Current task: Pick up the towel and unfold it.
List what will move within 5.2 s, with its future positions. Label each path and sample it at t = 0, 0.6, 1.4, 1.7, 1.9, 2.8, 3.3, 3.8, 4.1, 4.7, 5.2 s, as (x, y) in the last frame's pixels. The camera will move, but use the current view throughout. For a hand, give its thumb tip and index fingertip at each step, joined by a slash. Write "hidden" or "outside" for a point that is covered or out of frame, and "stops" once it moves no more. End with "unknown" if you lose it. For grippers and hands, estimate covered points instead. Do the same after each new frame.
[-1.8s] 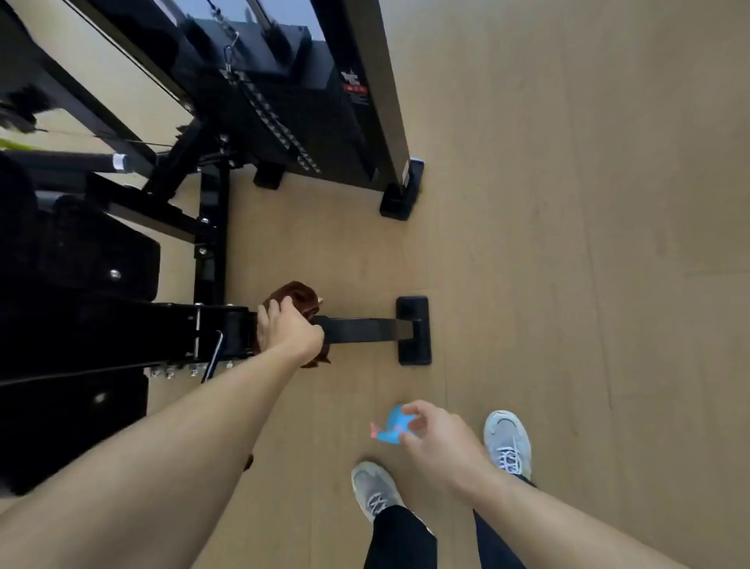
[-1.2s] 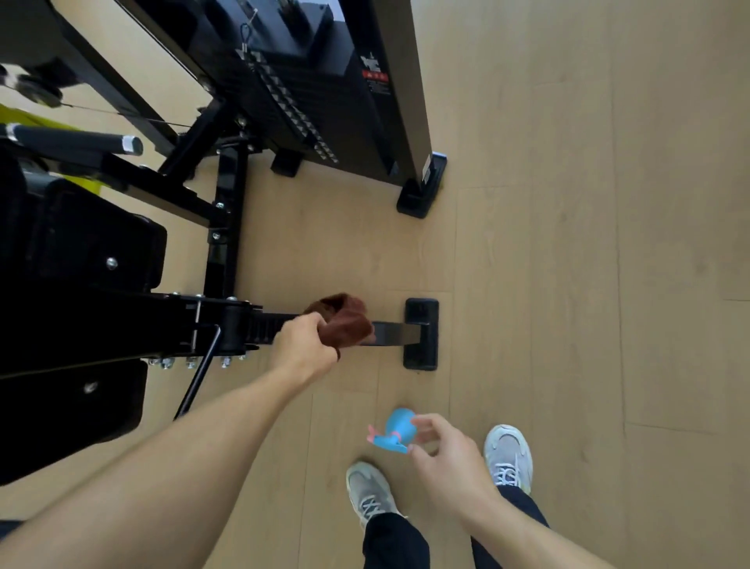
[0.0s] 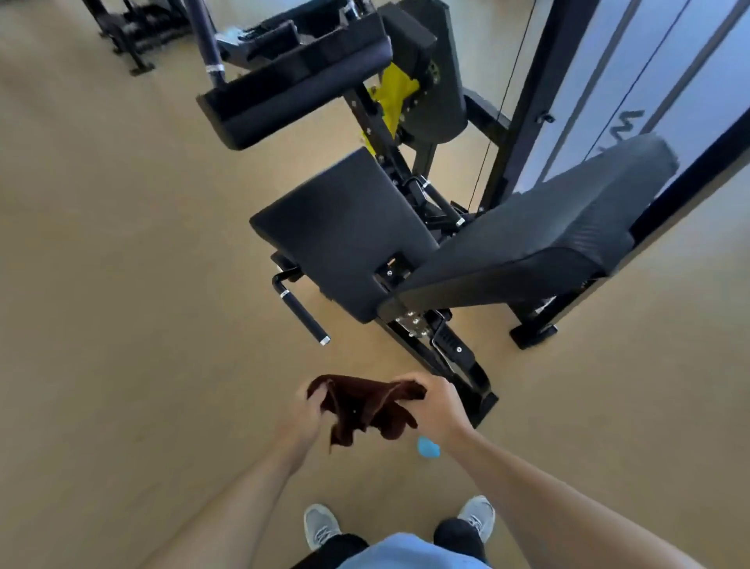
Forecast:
brown towel: (364, 406) (210, 335) (292, 187) (299, 172) (306, 179) (311, 219) (302, 209) (302, 193) (313, 205) (311, 217) (327, 193)
left hand: (325, 384)/(339, 385) (221, 295)/(211, 298) (236, 143)/(249, 160) (248, 142)/(238, 163) (254, 149)/(243, 169) (259, 163)/(271, 168) (243, 186)/(252, 179) (246, 188)/(247, 186) (262, 183)/(258, 182) (314, 174)/(307, 180) (306, 165)/(326, 176)
right hand: (405, 408)/(392, 397) (238, 352)/(240, 322) (355, 184)/(359, 174) (368, 165)/(366, 155) (369, 176)/(367, 166) (382, 246)/(375, 249) (365, 194)/(357, 180) (370, 175)/(372, 163) (379, 166)/(379, 169) (329, 170)/(326, 174) (337, 176)/(329, 169)

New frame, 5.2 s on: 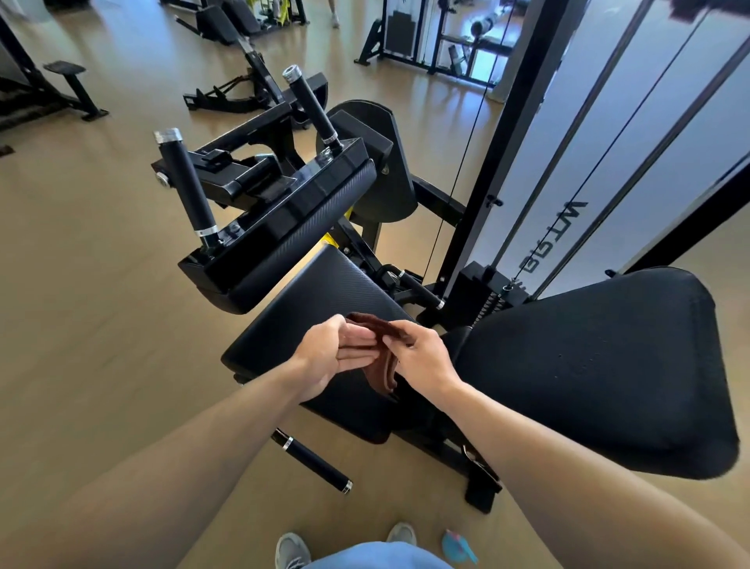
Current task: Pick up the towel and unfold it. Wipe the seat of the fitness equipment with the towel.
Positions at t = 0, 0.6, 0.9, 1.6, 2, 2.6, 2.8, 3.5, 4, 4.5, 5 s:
brown towel: (380, 358) (411, 367) (424, 353) (410, 338) (466, 340) (509, 355) (526, 364) (473, 329) (422, 369) (407, 392) (426, 340)
left hand: (349, 330)/(373, 337) (386, 360)/(388, 338) (412, 316)/(411, 313) (392, 279)/(375, 277) (474, 338)/(466, 326) (508, 330)/(517, 345) (513, 348)/(513, 370) (406, 341)/(404, 340) (386, 361)/(382, 361) (383, 367)/(381, 366) (385, 361)/(386, 361)
right hand: (387, 336)/(376, 330) (441, 332)/(424, 327) (472, 344)/(454, 336) (427, 342)/(419, 329) (464, 286)/(454, 285) (492, 286)/(511, 299) (501, 300)/(517, 287) (444, 351)/(449, 329) (410, 393)/(403, 375) (397, 420)/(396, 411) (418, 363)/(423, 363)

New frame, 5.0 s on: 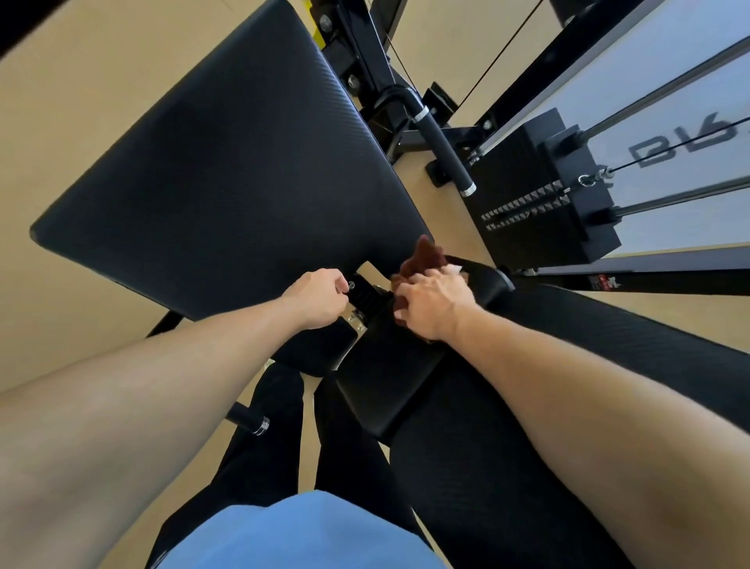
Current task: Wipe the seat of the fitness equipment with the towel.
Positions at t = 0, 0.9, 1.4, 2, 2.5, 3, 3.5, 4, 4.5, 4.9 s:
brown towel: (422, 270) (485, 242) (405, 320) (354, 351) (360, 391) (598, 326) (709, 395) (543, 437) (548, 423) (718, 374)
left hand: (343, 295)/(346, 287) (361, 299)/(367, 292) (335, 305)/(350, 303) (306, 324)/(316, 312) (340, 324)/(358, 308) (412, 354)/(451, 341) (442, 372)/(475, 351) (460, 325)/(494, 312) (473, 365)/(497, 337) (469, 349)/(470, 317)
right hand: (396, 310)/(405, 301) (449, 274)/(457, 274) (385, 361)/(393, 331) (344, 384)/(346, 360) (349, 440)/(350, 415) (513, 393)/(527, 345) (624, 440)/(645, 399) (447, 499)/(476, 430) (448, 499)/(467, 426) (613, 388)/(640, 328)

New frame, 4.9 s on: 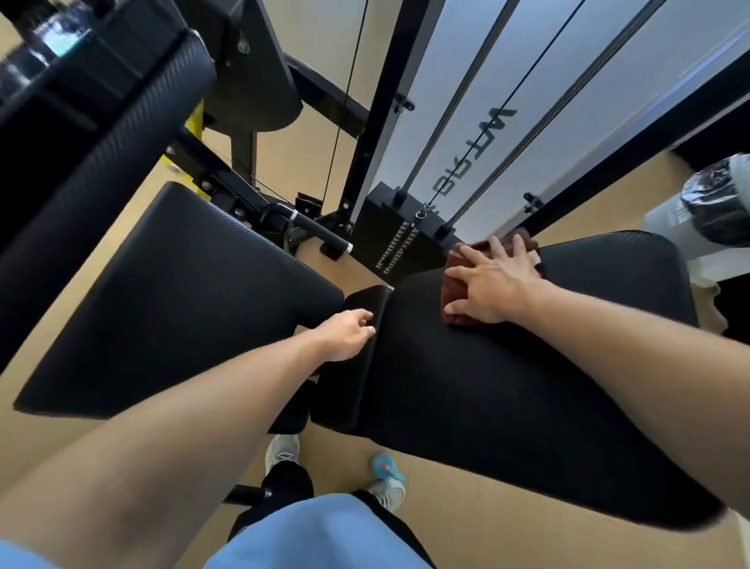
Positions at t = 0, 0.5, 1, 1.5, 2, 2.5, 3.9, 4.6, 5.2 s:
brown towel: (483, 272) (440, 315) (437, 398) (502, 339) (578, 292) (588, 297) (557, 302) (373, 459) (315, 414)
left hand: (375, 327)/(371, 312) (399, 315)/(393, 308) (427, 310)/(428, 303) (454, 315)/(451, 299) (462, 354)/(449, 330) (448, 377)/(433, 355) (457, 343)/(442, 329) (344, 506)/(349, 496) (308, 510)/(306, 499)
right hand: (445, 302)/(449, 271) (418, 361)/(413, 331) (432, 454)/(418, 415) (484, 403)/(477, 369) (544, 339)/(532, 309) (564, 328)/(541, 293) (552, 317)/(516, 306) (386, 465)/(366, 458) (340, 432)/(322, 426)

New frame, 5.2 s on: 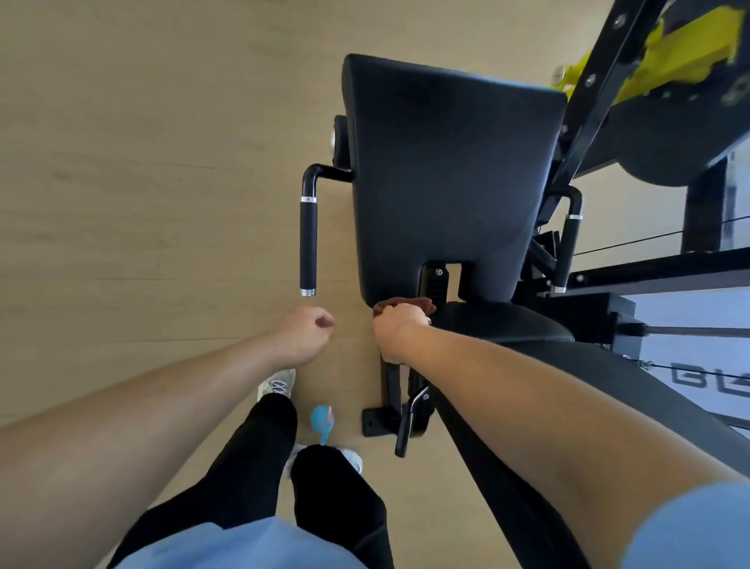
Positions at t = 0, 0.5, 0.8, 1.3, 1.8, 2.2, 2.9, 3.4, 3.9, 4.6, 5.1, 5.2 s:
brown towel: (404, 307) (496, 530) outside outside outside outside outside outside (643, 365) (544, 315) (534, 315) (528, 307)
left hand: (333, 326)/(336, 323) (412, 343)/(416, 335) (456, 423)/(463, 418) (437, 482)/(455, 486) (718, 512)/(695, 494) outside outside outside (678, 404)/(626, 379) (608, 339)/(558, 327) (604, 338)/(552, 324) (603, 338)/(551, 322)
right hand: (399, 339)/(391, 321) outside/(483, 539) outside outside outside outside outside outside (655, 365)/(627, 360) (549, 304)/(541, 307) (539, 304)/(526, 301) (531, 300)/(520, 300)

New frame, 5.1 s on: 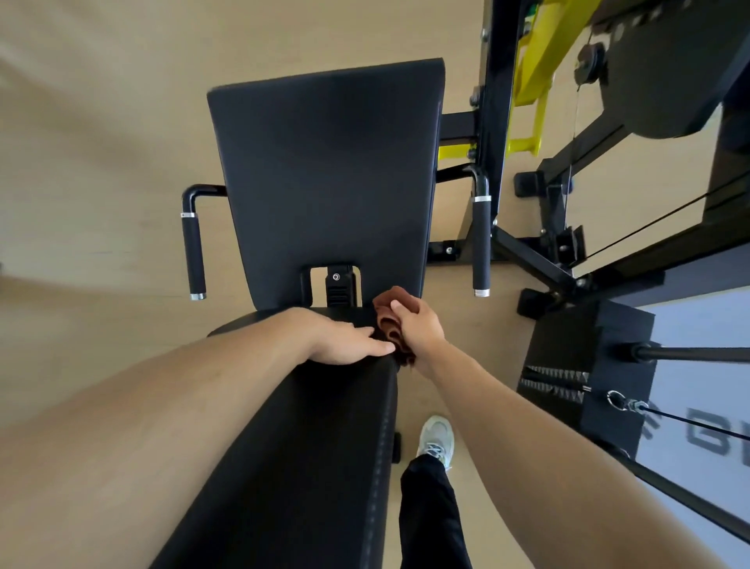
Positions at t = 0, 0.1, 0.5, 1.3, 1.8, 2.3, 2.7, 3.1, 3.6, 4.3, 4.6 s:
brown towel: (394, 318) (395, 309) (389, 334) (196, 330) (364, 329) (221, 477) hidden hidden outside outside outside
left hand: (395, 340)/(372, 325) (397, 339)/(375, 322) (318, 367)/(312, 340) (228, 380)/(196, 344) (220, 400)/(197, 363) outside/(122, 484) outside outside outside outside outside
right hand: (396, 304)/(387, 301) (397, 301)/(385, 301) (377, 327)/(370, 316) (204, 338)/(193, 334) (369, 341)/(339, 331) (177, 474)/(198, 459) unknown

